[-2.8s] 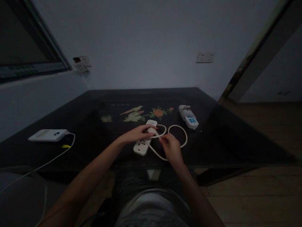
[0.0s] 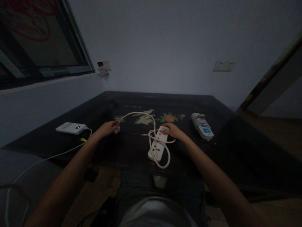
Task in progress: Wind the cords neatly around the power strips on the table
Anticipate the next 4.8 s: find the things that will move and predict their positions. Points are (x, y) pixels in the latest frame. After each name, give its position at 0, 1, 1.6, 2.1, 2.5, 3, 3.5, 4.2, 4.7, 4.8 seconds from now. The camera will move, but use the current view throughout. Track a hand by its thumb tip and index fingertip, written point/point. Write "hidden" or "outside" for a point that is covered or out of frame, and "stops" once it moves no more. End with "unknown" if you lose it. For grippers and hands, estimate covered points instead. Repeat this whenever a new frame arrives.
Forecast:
left hand: (119, 127)/(118, 128) (154, 132)/(155, 132) (146, 114)/(140, 115) (144, 95)/(140, 101) (139, 83)/(136, 91) (124, 83)/(123, 92) (103, 92)/(104, 95) (116, 107)/(116, 107) (139, 124)/(141, 123) (140, 129)/(142, 127)
right hand: (160, 131)/(160, 128) (160, 131)/(160, 127) (160, 131)/(160, 129) (160, 130)/(160, 127) (160, 130)/(160, 127) (161, 130)/(159, 128) (161, 131)/(160, 128) (174, 125)/(170, 124) (169, 150)/(167, 144) (164, 154)/(161, 146)

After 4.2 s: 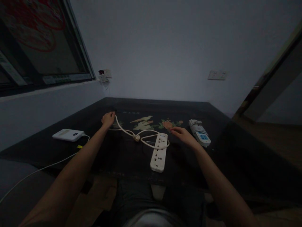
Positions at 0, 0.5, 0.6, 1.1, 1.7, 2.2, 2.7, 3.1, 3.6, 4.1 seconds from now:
white Philips power strip with cord: (160, 151) (160, 152) (160, 152) (160, 151) (167, 151) (173, 150) (177, 151) stops
left hand: (115, 114)/(115, 114) (137, 131)/(139, 130) (138, 135)/(140, 134) (156, 132)/(158, 132) (162, 123)/(162, 125) (152, 107)/(152, 109) (138, 160)/(138, 159) (137, 172)/(138, 172) (135, 170)/(138, 167) (136, 135)/(140, 129)
right hand: (171, 132)/(168, 131) (167, 158)/(164, 151) (162, 161)/(159, 154) (150, 168)/(150, 161) (167, 167)/(164, 156) (171, 165)/(172, 157) (176, 165)/(176, 155) (176, 163)/(176, 155) (174, 163)/(174, 155) (161, 176)/(157, 169)

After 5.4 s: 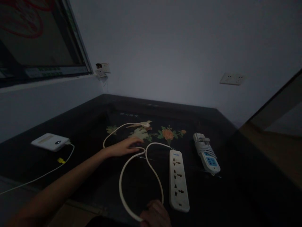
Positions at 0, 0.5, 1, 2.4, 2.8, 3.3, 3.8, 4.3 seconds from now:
white Philips power strip with cord: (178, 178) (177, 177) (179, 182) (179, 186) (178, 184) (169, 189) (154, 216) outside
left hand: (139, 147)/(144, 141) (136, 154)/(139, 152) (116, 131)/(117, 130) (164, 183)/(165, 172) (173, 183)/(170, 170) (169, 196)/(170, 176) outside/(153, 188) outside/(134, 194)
right hand: outside/(139, 220) (161, 225)/(155, 222) (205, 211)/(199, 208) (204, 182)/(197, 177) (188, 195)/(185, 184) (177, 212)/(175, 194) outside/(183, 215) (213, 207)/(206, 199)

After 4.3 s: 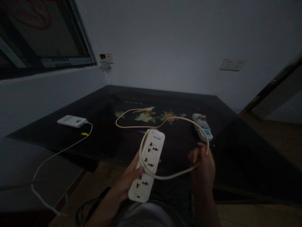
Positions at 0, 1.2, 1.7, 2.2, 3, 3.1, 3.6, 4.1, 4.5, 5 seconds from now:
white Philips power strip with cord: (148, 164) (153, 154) (151, 159) (153, 159) (154, 162) (154, 163) (155, 163) (153, 162) (152, 167) (151, 158)
left hand: (144, 167)/(146, 148) (161, 161)/(152, 138) (156, 158)/(151, 141) (157, 158)/(152, 141) (157, 162)/(154, 145) (157, 163)/(155, 146) (156, 160)/(159, 151) (150, 157)/(156, 155) (150, 165)/(161, 167) (156, 167)/(155, 146)
right hand: (201, 146)/(197, 144) (166, 168)/(161, 161) (169, 169)/(163, 162) (165, 171)/(156, 162) (166, 172)/(158, 164) (166, 172)/(158, 164) (171, 171)/(163, 164) (171, 171)/(164, 169) (172, 167)/(170, 178) (173, 166)/(170, 177)

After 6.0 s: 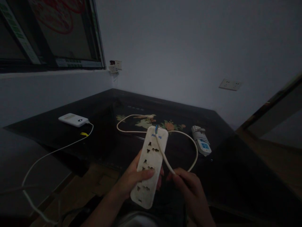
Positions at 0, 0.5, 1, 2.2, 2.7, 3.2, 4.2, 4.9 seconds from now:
white Philips power strip with cord: (151, 166) (152, 179) (151, 183) (139, 146) (142, 150) (143, 154) (146, 155) (145, 158)
left hand: (154, 171)/(156, 155) (148, 190)/(164, 180) (139, 198)/(151, 193) (144, 151)/(138, 135) (148, 155)/(141, 136) (138, 142)/(150, 144) (141, 137)/(153, 141) (142, 134)/(156, 140)
right hand: (172, 174)/(166, 182) (176, 191)/(169, 205) (177, 165)/(172, 173) (150, 163)/(154, 173) (156, 162)/(160, 173) (157, 163)/(162, 172) (154, 154)/(151, 152) (154, 154)/(149, 154)

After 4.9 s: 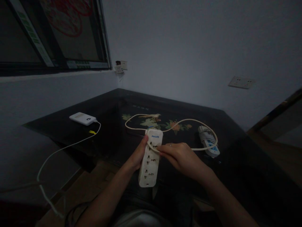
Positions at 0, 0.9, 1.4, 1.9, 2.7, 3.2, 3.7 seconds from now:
white Philips power strip with cord: (151, 158) (147, 165) (143, 168) (155, 189) (154, 174) (155, 177) (136, 176)
left hand: (148, 133)/(162, 140) (141, 132)/(161, 147) (136, 134)/(158, 155) unknown
right hand: (160, 154)/(155, 153) (175, 150)/(179, 156) (176, 155)/(180, 161) (168, 158)/(170, 156) (156, 141)/(156, 142) (173, 123)/(165, 132) (192, 118)/(182, 116)

